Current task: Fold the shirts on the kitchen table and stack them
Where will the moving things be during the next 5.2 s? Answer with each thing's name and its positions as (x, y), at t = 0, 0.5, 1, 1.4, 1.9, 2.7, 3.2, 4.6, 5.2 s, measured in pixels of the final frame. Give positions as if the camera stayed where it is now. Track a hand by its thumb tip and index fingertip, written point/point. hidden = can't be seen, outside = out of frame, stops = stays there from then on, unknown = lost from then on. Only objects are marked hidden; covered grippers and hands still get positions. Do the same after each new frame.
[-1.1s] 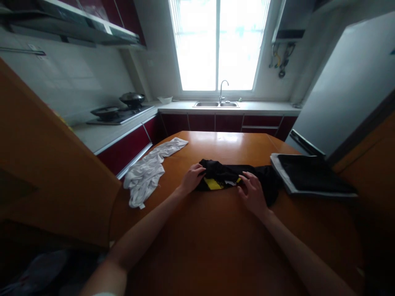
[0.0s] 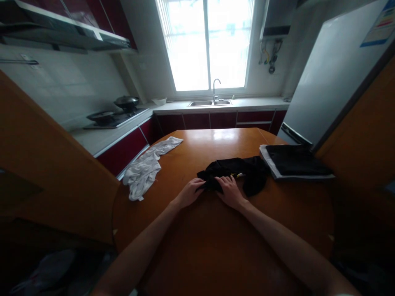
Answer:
black T-shirt with yellow and white print: (231, 173) (226, 175) (221, 174) (217, 181) (216, 192) (225, 186) (224, 143) (217, 158) (218, 173)
left hand: (204, 188)/(209, 186) (190, 185)/(198, 183) (184, 182)/(189, 178) (178, 178)/(182, 174) (171, 194)/(176, 191) (194, 208)/(201, 194) (194, 138)/(193, 138) (205, 192)/(210, 187) (185, 183)/(189, 176)
right hand: (219, 192)/(214, 179) (246, 172)/(241, 167) (252, 167)/(248, 163) (255, 151)/(254, 156) (259, 188)/(254, 179) (250, 197)/(246, 188) (245, 133)/(245, 130) (239, 184)/(233, 179) (252, 179)/(244, 172)

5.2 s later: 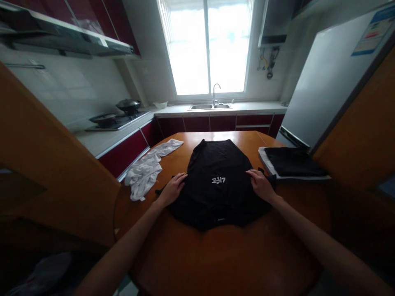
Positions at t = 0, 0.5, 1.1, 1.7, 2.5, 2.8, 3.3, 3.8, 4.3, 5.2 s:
black T-shirt with yellow and white print: (218, 174) (219, 188) (219, 192) (218, 195) (219, 198) (218, 199) (219, 194) (220, 195) (218, 189) (218, 183)
left hand: (185, 185)/(189, 178) (179, 206)/(177, 192) (187, 177)/(189, 173) (198, 158)/(196, 154) (191, 151)/(190, 150) (189, 147)/(187, 146) (192, 145)/(190, 144) (201, 153)/(200, 149) (204, 150)/(201, 146) (214, 179)/(216, 169)
right hand: (251, 180)/(244, 174) (261, 205)/(266, 191) (261, 191)/(261, 184) (234, 154)/(236, 155) (235, 144)/(235, 143) (237, 145)/(238, 143) (242, 140)/(240, 139) (231, 148)/(234, 146) (230, 147)/(236, 144) (230, 167)/(233, 160)

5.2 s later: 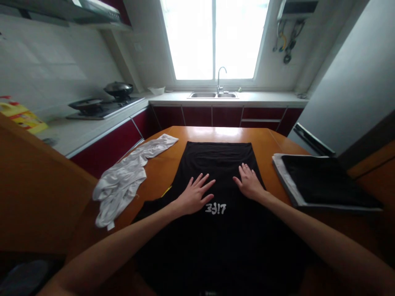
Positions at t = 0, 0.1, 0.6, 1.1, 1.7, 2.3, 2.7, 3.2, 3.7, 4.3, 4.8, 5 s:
left hand: (213, 197)/(216, 182) (213, 203)/(217, 188) (196, 219)/(200, 200) (203, 272)/(213, 243) (224, 239)/(228, 214) outside outside (224, 212)/(226, 195) (223, 212)/(224, 194) (225, 203)/(224, 186) (205, 160)/(202, 153) (210, 158)/(207, 151)
right hand: (234, 178)/(239, 167) (233, 183)/(238, 171) (248, 212)/(245, 196) (252, 244)/(247, 221) (225, 226)/(225, 205) (239, 218)/(233, 201) (242, 217)/(236, 201) (227, 228)/(229, 206) (223, 196)/(222, 182) (239, 158)/(241, 152) (232, 163)/(236, 156) (228, 159)/(232, 152)

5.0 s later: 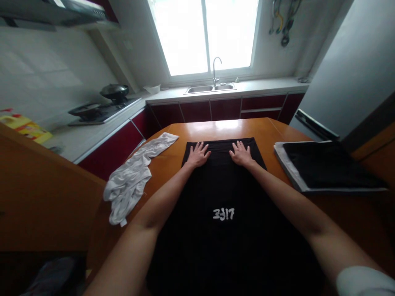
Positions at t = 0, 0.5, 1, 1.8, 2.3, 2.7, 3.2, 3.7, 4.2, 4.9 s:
black T-shirt with yellow and white print: (223, 199) (223, 199) (223, 199) (223, 199) (225, 197) (225, 198) (226, 198) (225, 198) (225, 202) (228, 210)
left hand: (211, 152)/(208, 145) (197, 146)/(193, 142) (227, 200)/(228, 185) (215, 226)/(217, 204) (153, 212)/(154, 204) (156, 215)/(153, 209) (148, 230)/(140, 233) (144, 236)/(140, 241) (142, 231)/(139, 220) (197, 250)/(200, 231)
right hand: (229, 151)/(232, 144) (244, 143)/(248, 137) (231, 193)/(227, 177) (226, 217)/(224, 198) (196, 232)/(196, 209) (197, 231)/(196, 210) (198, 230)/(197, 210) (197, 231)/(197, 210) (197, 231)/(196, 210) (198, 223)/(193, 216)

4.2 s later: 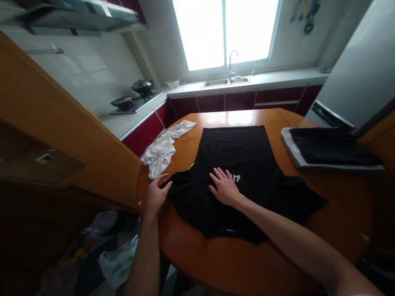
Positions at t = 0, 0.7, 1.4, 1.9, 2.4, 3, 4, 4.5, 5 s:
left hand: (172, 181)/(169, 175) (210, 193)/(212, 184) (208, 172)/(212, 166) (210, 176)/(214, 166) (200, 166)/(205, 158) (211, 171)/(213, 172) (205, 200)/(208, 183) (196, 216)/(199, 196) (203, 165)/(207, 156)
right hand: (210, 186)/(210, 174) (212, 178)/(207, 175) (211, 183)/(208, 174) (214, 186)/(211, 169) (212, 186)/(209, 177) (206, 190)/(206, 186) (211, 192)/(209, 177) stops

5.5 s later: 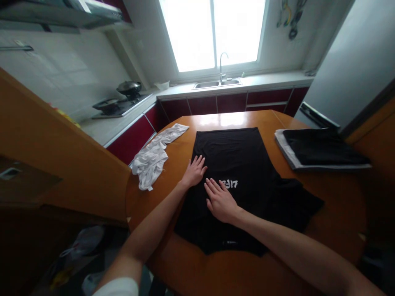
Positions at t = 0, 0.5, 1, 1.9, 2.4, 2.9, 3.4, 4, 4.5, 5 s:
left hand: (206, 167)/(206, 159) (207, 165)/(209, 159) (218, 181)/(221, 169) (219, 180)/(221, 169) (219, 180)/(221, 169) (219, 180)/(221, 169) (219, 176)/(221, 167) (234, 194)/(238, 193) (249, 208)/(249, 208) (253, 185)/(256, 184)
right hand: (206, 199)/(203, 184) (212, 185)/(211, 172) (224, 178)/(231, 167) (316, 194)/(321, 191) (309, 194)/(309, 195) (252, 205)/(248, 195) (273, 162)/(265, 160) (282, 164)/(273, 160) (279, 166)/(269, 162) (283, 164)/(273, 159)

